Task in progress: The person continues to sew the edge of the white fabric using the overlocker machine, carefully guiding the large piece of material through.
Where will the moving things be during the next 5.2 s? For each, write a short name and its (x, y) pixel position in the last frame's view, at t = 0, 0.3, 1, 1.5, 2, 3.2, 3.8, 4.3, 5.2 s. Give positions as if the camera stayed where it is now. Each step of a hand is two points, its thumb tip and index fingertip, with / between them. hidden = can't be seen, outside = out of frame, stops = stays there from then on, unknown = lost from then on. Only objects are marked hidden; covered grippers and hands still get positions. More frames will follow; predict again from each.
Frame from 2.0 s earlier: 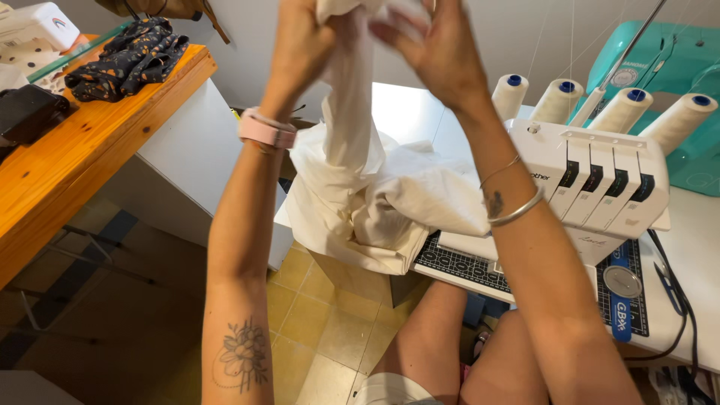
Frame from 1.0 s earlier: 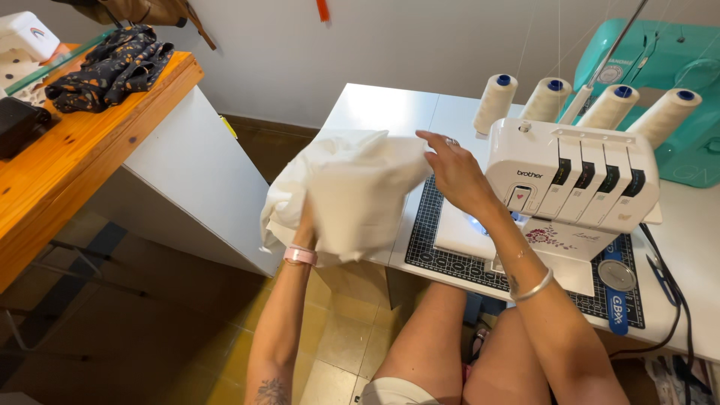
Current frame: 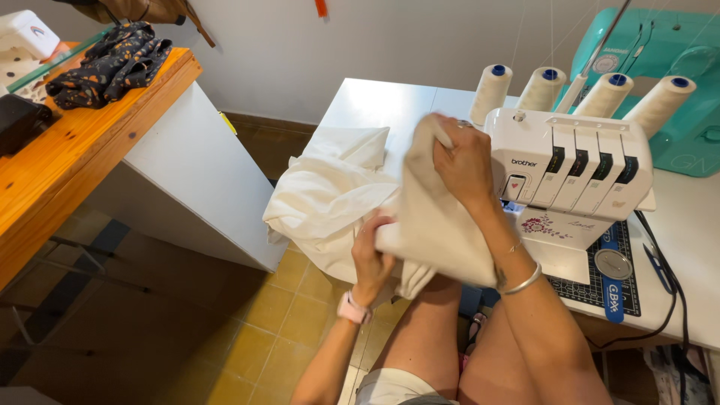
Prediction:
large white fabric: (377, 214) (362, 189) (365, 213) stops
left hand: (399, 249)/(367, 212) (347, 174)/(343, 155) (437, 228)/(440, 220) (443, 240)/(439, 236) (421, 200)/(418, 203) (435, 206)/(436, 207) (440, 190)/(439, 190) (434, 183)/(433, 182) (416, 184)/(420, 183)
right hand: (441, 136)/(432, 138) (475, 120)/(472, 131) (459, 222)/(464, 215) (452, 232)/(458, 229) (457, 239)/(463, 242) (450, 207)/(451, 195) (454, 234)/(460, 186) (449, 219)/(451, 188) (447, 206)/(449, 174)

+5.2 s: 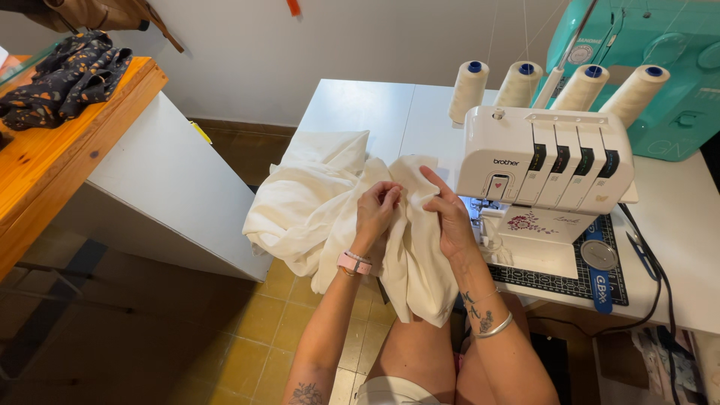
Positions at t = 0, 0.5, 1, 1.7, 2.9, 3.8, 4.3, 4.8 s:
large white fabric: (343, 219) (342, 218) (351, 220) (357, 220) (368, 225) (363, 229) (338, 229) (348, 235)
left hand: (397, 187)/(401, 186) (390, 195)/(396, 195) (447, 229)/(447, 229) (446, 236)/(444, 236) (519, 257)/(524, 255) (473, 277)/(485, 246) (313, 193)/(338, 180) (363, 202)/(363, 187)
right hand: (430, 208)/(430, 174) (419, 178)/(414, 141) (455, 241)/(463, 237) (451, 248)/(454, 252) (551, 257)/(564, 246) (578, 266)/(576, 259) (382, 234)/(398, 187) (422, 241)/(411, 239)

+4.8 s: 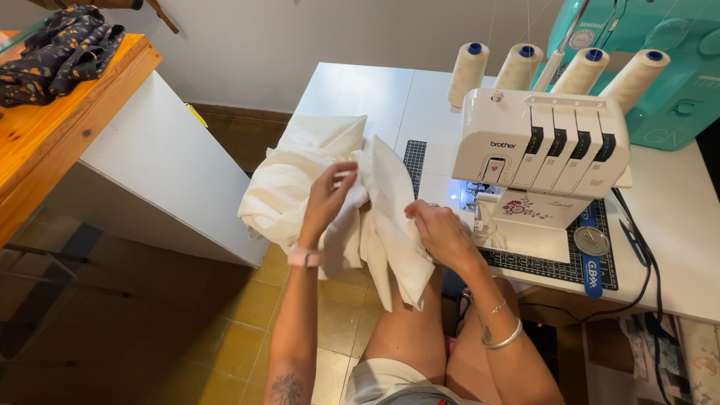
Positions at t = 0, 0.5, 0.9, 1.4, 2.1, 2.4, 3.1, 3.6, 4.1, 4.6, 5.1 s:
large white fabric: (343, 208) (356, 187) (356, 190) (355, 202) (329, 198) (349, 203) (339, 173) (377, 198) (360, 193) (381, 194) (374, 224)
left hand: (358, 177)/(358, 163) (363, 60)/(357, 68) (350, 89)/(347, 101) (318, 127)/(310, 122) (396, 202)/(403, 200) (315, 183)/(324, 176) outside/(118, 1) (335, 65)/(345, 53) (484, 207)/(501, 200) (329, 55)/(335, 60) (438, 79)/(433, 72)
right hand: (415, 216)/(405, 215) (426, 204)/(431, 202) (440, 209)/(447, 186) (450, 247)/(449, 225) (422, 186)/(419, 170) (460, 188)/(464, 178) (671, 255)/(666, 250) (510, 218)/(518, 207) (484, 205)/(498, 209) (522, 291)/(525, 292) (469, 277)/(468, 260)

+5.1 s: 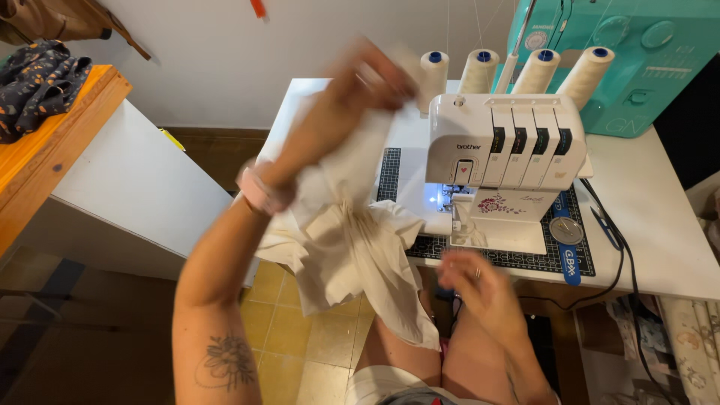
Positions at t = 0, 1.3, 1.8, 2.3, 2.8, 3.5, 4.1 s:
large white fabric: (343, 236) (351, 253) (410, 307) (371, 311) (336, 248) (360, 250) (354, 236)
left hand: (389, 95)/(382, 89) (370, 278)/(388, 257) (299, 199)/(291, 201) (275, 212)/(269, 197) unknown
right hand: (446, 279)/(444, 263) (511, 206)/(488, 204) (686, 142)/(682, 161) (458, 278)/(454, 286) (471, 272)/(461, 270) (477, 300)/(456, 295) (481, 294)/(462, 284)

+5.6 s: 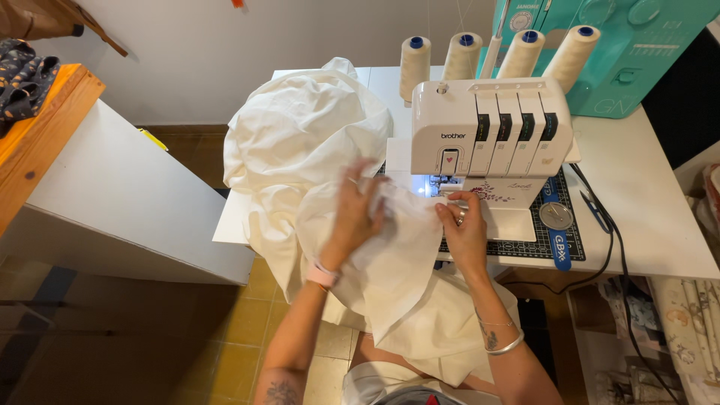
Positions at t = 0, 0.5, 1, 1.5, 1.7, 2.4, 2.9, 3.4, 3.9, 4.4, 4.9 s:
left hand: (385, 203)/(389, 181) (435, 232)/(437, 207) (442, 226)/(436, 198) (447, 226)/(435, 194) (448, 227)/(435, 194) (445, 229)/(441, 195) (441, 224)/(441, 196) (441, 223)/(442, 195) (436, 216)/(428, 190) (437, 213)/(427, 196) (441, 209)/(424, 192)
right hand: (441, 206)/(453, 199) (440, 208)/(438, 201) (553, 163)/(562, 144) (582, 62)/(571, 109) (583, 66)/(579, 111) (432, 247)/(437, 237) (425, 251)/(421, 241) (430, 248)/(425, 240) (415, 254)/(417, 241) (422, 250)/(423, 240) (420, 243)/(422, 233)

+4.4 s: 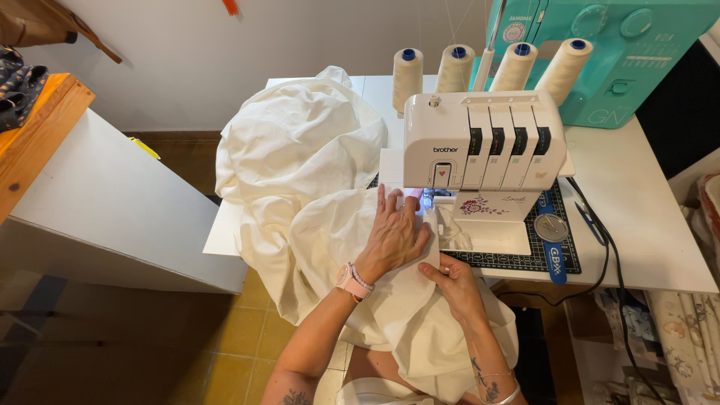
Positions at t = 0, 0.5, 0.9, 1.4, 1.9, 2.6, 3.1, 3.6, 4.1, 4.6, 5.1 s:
large white fabric: (335, 234) (335, 234) (334, 235) (334, 235) (333, 232) (332, 228) (331, 226) (331, 223) (336, 222) (332, 219) (333, 216)
left hand: (430, 230)/(420, 212) (434, 226)/(417, 207) (434, 220)/(414, 196) (414, 195)/(418, 165) (408, 169)/(411, 166) (408, 170)/(412, 167) (412, 161)/(411, 161) (417, 165)/(415, 163) (418, 151)/(411, 156) (409, 141)/(407, 148) (410, 136)/(411, 141)
right hand: (415, 265)/(417, 255) (413, 259)/(416, 248) (414, 251)/(416, 242) (406, 282)/(408, 275) (411, 316)/(402, 316) (410, 310)/(401, 312) (410, 302)/(402, 306) (411, 294)/(404, 300) (419, 285)/(411, 284) (420, 271)/(412, 270) (417, 254)/(412, 257)

